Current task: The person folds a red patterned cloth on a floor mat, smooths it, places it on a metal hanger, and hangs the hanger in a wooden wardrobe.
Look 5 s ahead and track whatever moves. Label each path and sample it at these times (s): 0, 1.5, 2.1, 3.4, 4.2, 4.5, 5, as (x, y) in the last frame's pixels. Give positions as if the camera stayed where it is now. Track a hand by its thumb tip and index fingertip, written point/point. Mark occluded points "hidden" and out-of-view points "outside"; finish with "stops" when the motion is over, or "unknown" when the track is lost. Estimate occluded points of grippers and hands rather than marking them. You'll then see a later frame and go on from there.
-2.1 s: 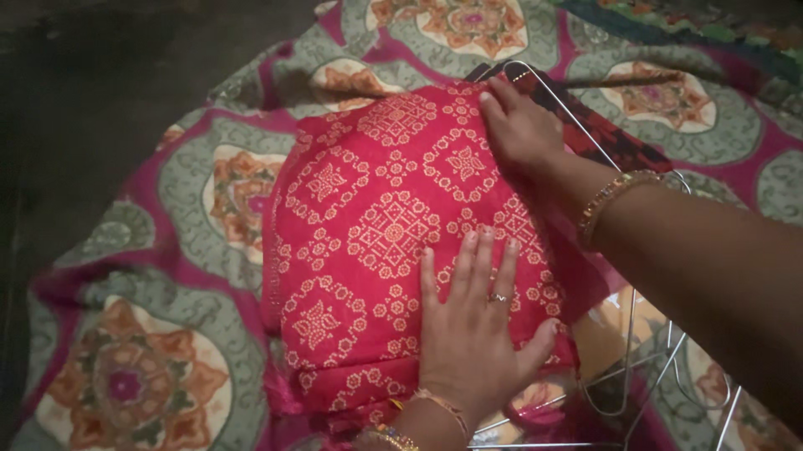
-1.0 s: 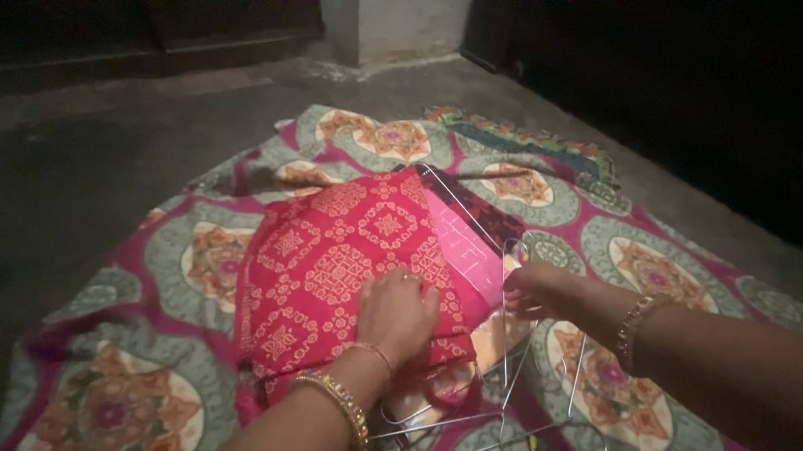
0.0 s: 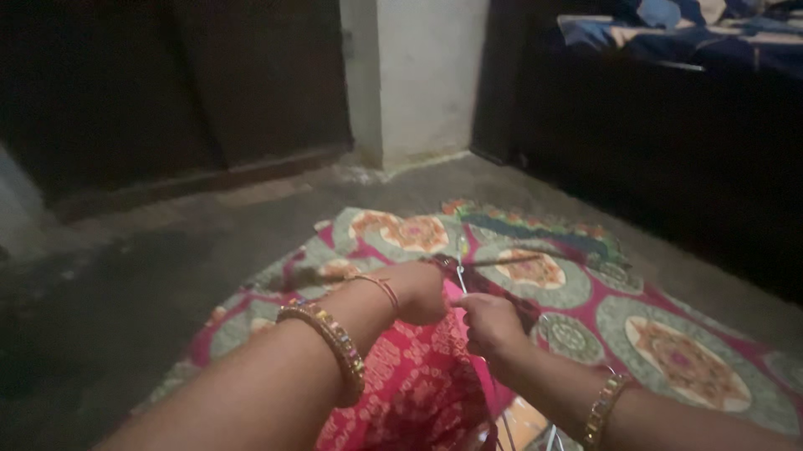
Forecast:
red patterned cloth: (408, 382) (415, 160) outside hidden hidden hidden hidden
metal wire hanger: (464, 294) outside hidden hidden hidden hidden hidden
left hand: (432, 309)/(425, 307) (424, 63)/(414, 80) outside unknown
right hand: (460, 303)/(456, 305) outside outside unknown

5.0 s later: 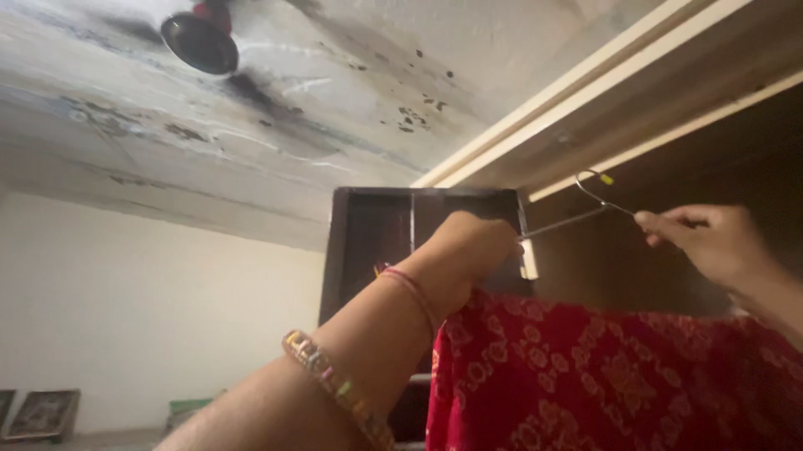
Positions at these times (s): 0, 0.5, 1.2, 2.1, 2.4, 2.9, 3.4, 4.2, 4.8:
red patterned cloth: (602, 382) (630, 368) (733, 280) (751, 298) (758, 302) outside outside outside outside
metal wire hanger: (602, 210) (637, 207) (752, 175) (715, 184) (723, 177) hidden hidden hidden hidden
left hand: (514, 241)/(517, 256) (540, 259)/(550, 253) (660, 222)/(662, 209) (694, 192)/(692, 182) (714, 192)/(711, 180) (740, 170)/(733, 159) (754, 162)/(741, 146) (791, 122)/(769, 127) outside
right hand: (645, 229)/(654, 240) (714, 205)/(681, 208) outside (736, 167)/(733, 179) (705, 171)/(704, 190) (749, 159)/(737, 171) outside outside outside

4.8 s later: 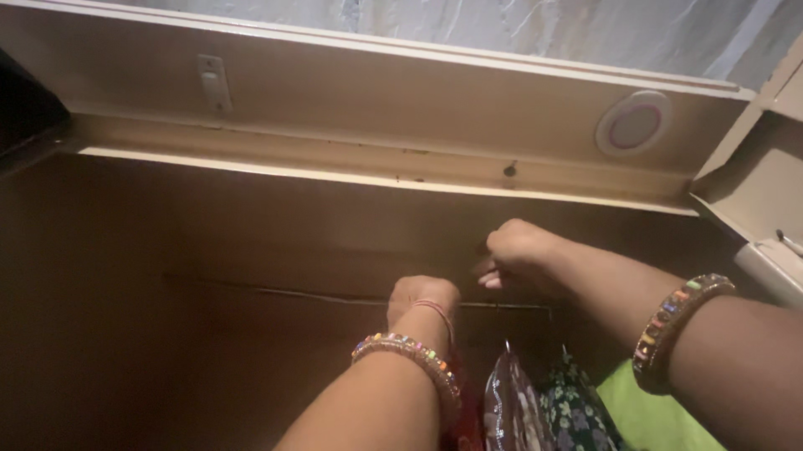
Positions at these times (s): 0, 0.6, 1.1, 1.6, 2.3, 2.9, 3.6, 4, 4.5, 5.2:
red patterned cloth: (467, 426) (479, 444) (456, 431) (475, 415) (469, 430) (484, 447) outside outside outside outside
left hand: (441, 292)/(430, 300) (457, 287)/(446, 300) (445, 298)/(425, 301) (412, 280)/(386, 278) (445, 327)/(418, 323) (457, 362)/(454, 358) (509, 377)/(520, 381) (486, 404)/(470, 384) (452, 428)/(459, 409) (405, 430)/(400, 433)
right hand: (495, 249)/(481, 259) (485, 270)/(475, 278) (489, 293)/(487, 280) (446, 285)/(465, 281) (439, 322)/(469, 321) (486, 364)/(499, 358) (519, 336)/(520, 320) (484, 369)/(474, 350) (502, 373)/(513, 374) (501, 363)/(500, 368)

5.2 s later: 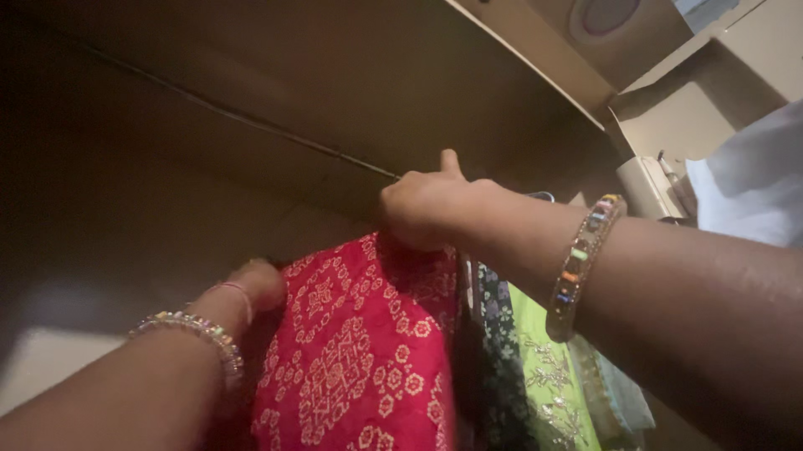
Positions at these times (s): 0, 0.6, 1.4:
red patterned cloth: (358, 351) (366, 347) (338, 357)
left hand: (278, 286)/(269, 289) (360, 221)/(354, 250) (291, 232)/(284, 264)
right hand: (412, 227)/(405, 233) (414, 233)/(406, 237) (392, 225)/(392, 227)

